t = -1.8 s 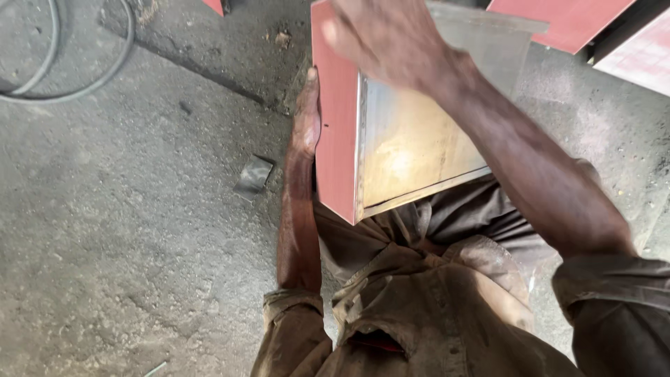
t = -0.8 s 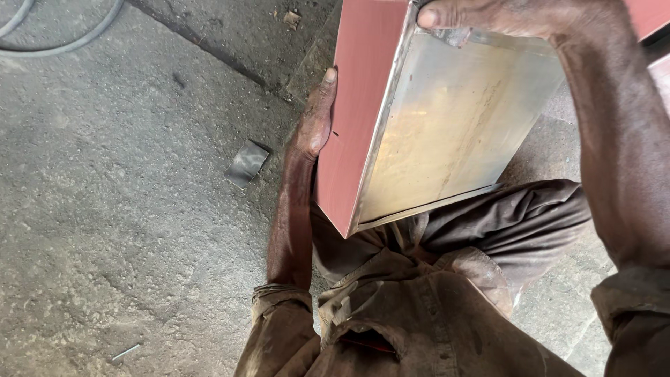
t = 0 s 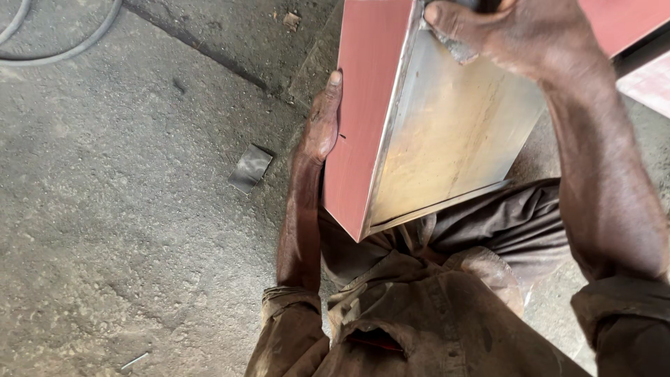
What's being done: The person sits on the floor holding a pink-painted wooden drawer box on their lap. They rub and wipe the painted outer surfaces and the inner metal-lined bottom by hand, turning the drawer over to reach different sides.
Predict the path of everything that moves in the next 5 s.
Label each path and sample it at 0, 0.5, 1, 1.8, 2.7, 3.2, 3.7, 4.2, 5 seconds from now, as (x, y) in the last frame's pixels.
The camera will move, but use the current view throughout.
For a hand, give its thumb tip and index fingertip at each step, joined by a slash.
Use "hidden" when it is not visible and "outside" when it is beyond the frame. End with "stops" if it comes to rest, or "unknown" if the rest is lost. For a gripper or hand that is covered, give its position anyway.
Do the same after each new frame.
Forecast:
pink-fronted metal drawer: (427, 117) (426, 117) (389, 118) (462, 117) (529, 65) (557, 88) (556, 98) (540, 84) (520, 88)
folded sandpaper piece: (459, 29) (501, 33) (496, 74) (512, 153) (527, 180) (588, 73) outside (589, 123) (575, 47)
left hand: (335, 76)/(358, 73) (331, 75)/(352, 73) (300, 80)/(301, 76) (457, 119)/outside (453, 93)/outside (493, 119)/outside (502, 136)/outside (479, 121)/outside (467, 130)/outside
right hand: (439, 18)/(459, 17) (509, 6)/(504, 8) (515, 61)/(529, 27) (513, 138)/(513, 121) (535, 180)/(541, 163) (544, 164)/(597, 87) (613, 145)/(656, 24) (566, 213)/(610, 119) (541, 132)/(580, 49)

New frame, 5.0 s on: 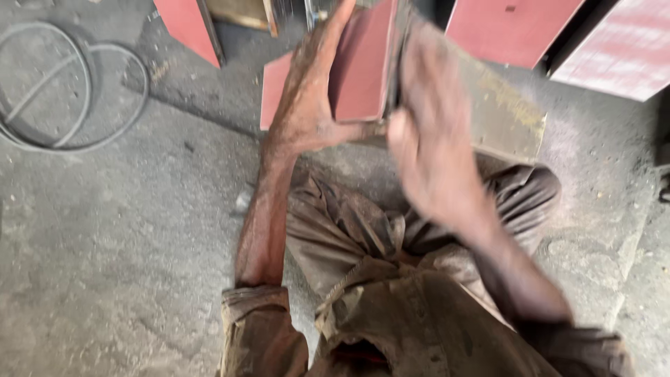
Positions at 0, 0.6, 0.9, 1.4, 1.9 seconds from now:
pink-fronted metal drawer: (403, 94) (394, 105) (384, 123) (377, 137) (362, 133)
folded sandpaper piece: (403, 58) hidden hidden hidden (491, 159)
left hand: (383, 135)/(339, 15) (337, 148)/(296, 46) (321, 156)/(278, 56) (307, 173)/(260, 61) (308, 173)/(254, 68)
right hand: (403, 123)/(415, 57) (498, 98)/(519, 79) (438, 142)/(459, 103) (435, 152)/(462, 116) (495, 147)/(495, 141)

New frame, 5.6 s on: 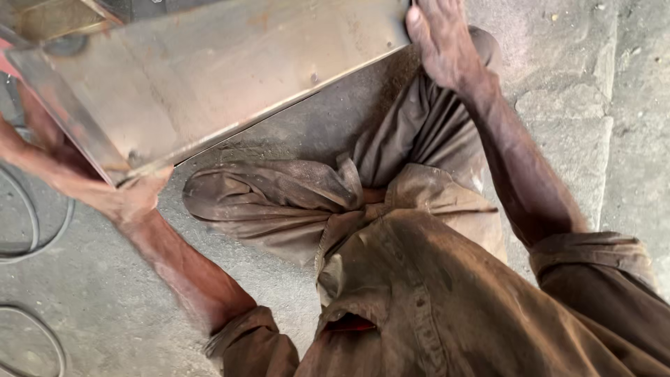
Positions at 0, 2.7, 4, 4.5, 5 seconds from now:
pink-fronted metal drawer: (215, 73) (253, 44) (269, 55) (266, 42) (267, 42)
left hand: (200, 158)/outside (165, 59)/(69, 15) (221, 147)/(98, 95) (298, 79)/outside (300, 72)/outside

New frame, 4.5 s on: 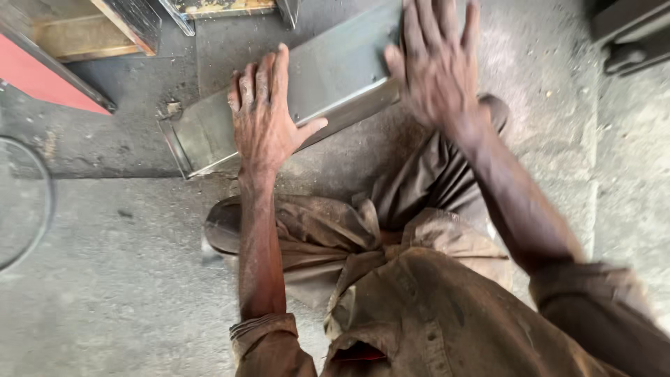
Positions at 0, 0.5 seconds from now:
right hand: (395, 57)/(412, 13) (410, 55)/(424, 11)

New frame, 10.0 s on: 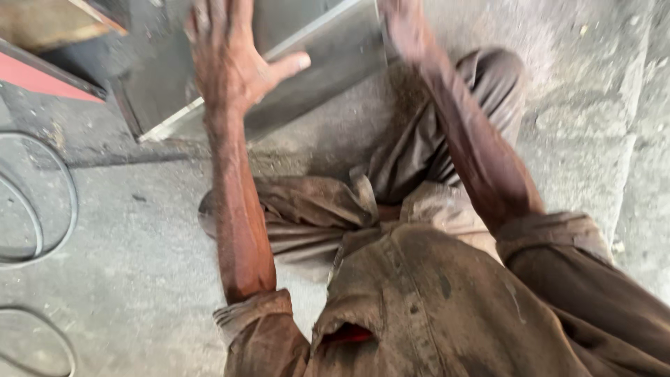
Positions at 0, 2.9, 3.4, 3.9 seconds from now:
pink-fronted metal drawer: (262, 58) (320, 55) (311, 55) (390, 22)
left hand: (295, 63)/outside (349, 72)/(316, 31) (247, 132)/(180, 81) (346, 133)/(279, 16)
right hand: (379, 22)/(375, 9) (406, 63)/(404, 32) (467, 1)/outside outside

